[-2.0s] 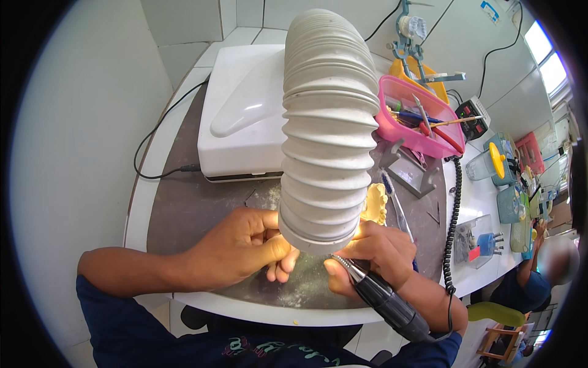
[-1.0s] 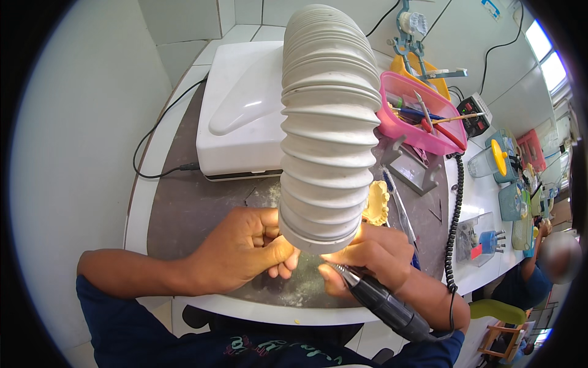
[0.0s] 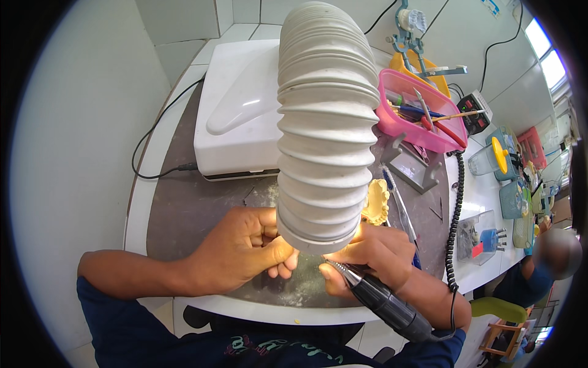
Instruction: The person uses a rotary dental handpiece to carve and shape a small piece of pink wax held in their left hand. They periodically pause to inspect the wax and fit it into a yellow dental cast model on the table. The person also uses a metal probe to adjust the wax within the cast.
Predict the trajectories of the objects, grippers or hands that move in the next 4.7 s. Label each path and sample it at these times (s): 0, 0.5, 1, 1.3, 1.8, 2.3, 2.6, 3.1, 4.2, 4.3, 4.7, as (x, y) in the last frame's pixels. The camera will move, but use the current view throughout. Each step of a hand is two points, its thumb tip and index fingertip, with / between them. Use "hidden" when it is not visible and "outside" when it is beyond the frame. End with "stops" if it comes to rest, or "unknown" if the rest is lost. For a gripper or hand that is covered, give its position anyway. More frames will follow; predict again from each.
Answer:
left hand: (300, 245)/(305, 248) (300, 247)/(304, 249) (301, 247)/(306, 248) (300, 246)/(304, 250) (300, 244)/(302, 251) (301, 249)/(307, 248) (301, 249)/(307, 252) (301, 248)/(306, 252) (297, 244)/(306, 247) (299, 241)/(310, 240) (300, 240)/(311, 231)

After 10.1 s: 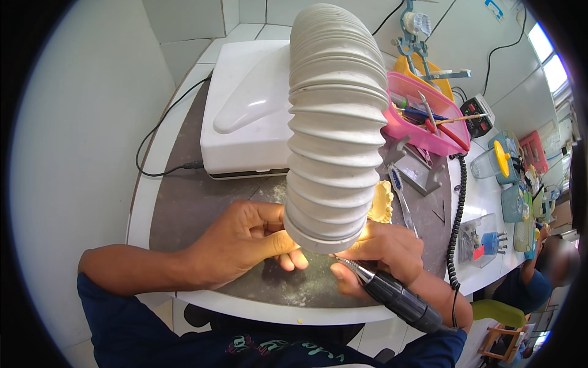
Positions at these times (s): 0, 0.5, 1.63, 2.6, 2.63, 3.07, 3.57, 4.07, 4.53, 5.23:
left hand: (299, 237)/(313, 238) (311, 242)/(317, 222) (309, 245)/(319, 240) (310, 246)/(321, 228) (310, 246)/(321, 228) (311, 248)/(323, 231) (312, 249)/(325, 233) (313, 247)/(322, 237) (311, 248)/(324, 232) (308, 249)/(319, 234)
right hand: (330, 264)/(341, 253) (336, 258)/(353, 244) (330, 270)/(342, 256) (328, 266)/(342, 254) (328, 267)/(341, 254) (328, 271)/(341, 257) (327, 270)/(342, 256) (328, 270)/(341, 254) (330, 270)/(342, 255) (335, 267)/(349, 249)

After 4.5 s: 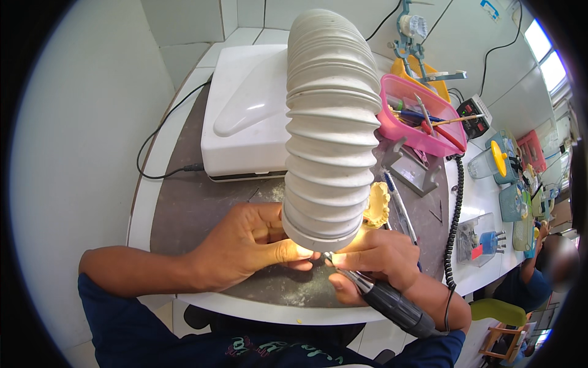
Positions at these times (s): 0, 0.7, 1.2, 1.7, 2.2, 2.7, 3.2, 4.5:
black rotary dental handpiece: (389, 301) (393, 296) (399, 290) (392, 294) (390, 297) (389, 302) (383, 302) (382, 296)
small pink wax piece: (316, 255) (311, 244) (307, 236) (306, 239) (306, 243) (305, 246) stops
left hand: (309, 248)/(322, 232) (306, 249)/(317, 234) (300, 236)/(310, 224) (301, 243)/(308, 231) (307, 253)/(314, 233) (296, 251)/(307, 244) (296, 255)/(308, 244) (298, 251)/(309, 239)
right hand: (328, 270)/(340, 255) (333, 267)/(347, 249) (340, 253)/(351, 236) (334, 258)/(346, 245) (332, 261)/(343, 249) (330, 265)/(342, 254) (323, 264)/(333, 256) (324, 261)/(330, 249)

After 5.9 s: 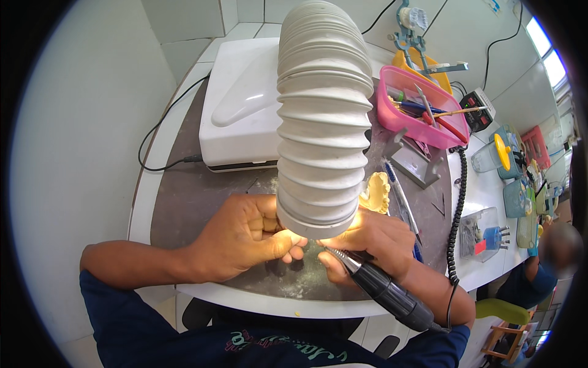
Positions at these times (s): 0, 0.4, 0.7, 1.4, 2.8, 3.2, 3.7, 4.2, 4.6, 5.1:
left hand: (297, 241)/(308, 229) (300, 239)/(309, 228) (298, 237)/(311, 227) (300, 239)/(307, 234) (297, 231)/(309, 232) stops
right hand: (321, 252)/(330, 241) (324, 248)/(332, 237) (329, 247)/(337, 234) (324, 253)/(331, 241) (322, 250)/(331, 240) (323, 250)/(330, 240) (323, 243)/(329, 234) (324, 244)/(332, 234) (327, 243)/(336, 230) (322, 249)/(329, 240)

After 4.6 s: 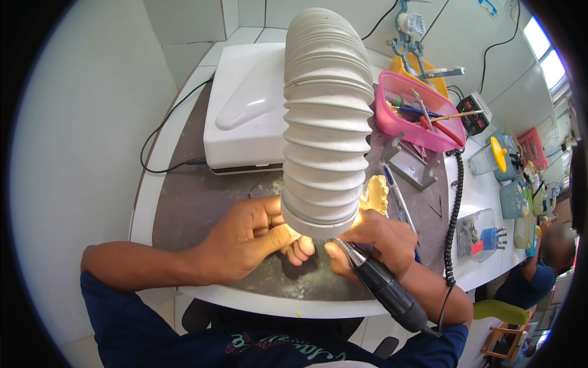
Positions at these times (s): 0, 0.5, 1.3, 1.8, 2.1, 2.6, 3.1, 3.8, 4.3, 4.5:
left hand: (302, 229)/(309, 233) (298, 230)/(311, 230) (300, 234)/(310, 231) (301, 232)/(311, 231) (303, 232)/(311, 230) (301, 231)/(307, 232) (298, 231)/(303, 223) (301, 238)/(310, 225) stops
right hand: (327, 244)/(336, 231) (322, 249)/(329, 240) (321, 244)/(328, 235) (322, 244)/(332, 235) (322, 250)/(331, 241) (321, 247)/(331, 238) (326, 247)/(335, 235) (326, 249)/(339, 244) (322, 251)/(336, 244) (323, 249)/(336, 240)

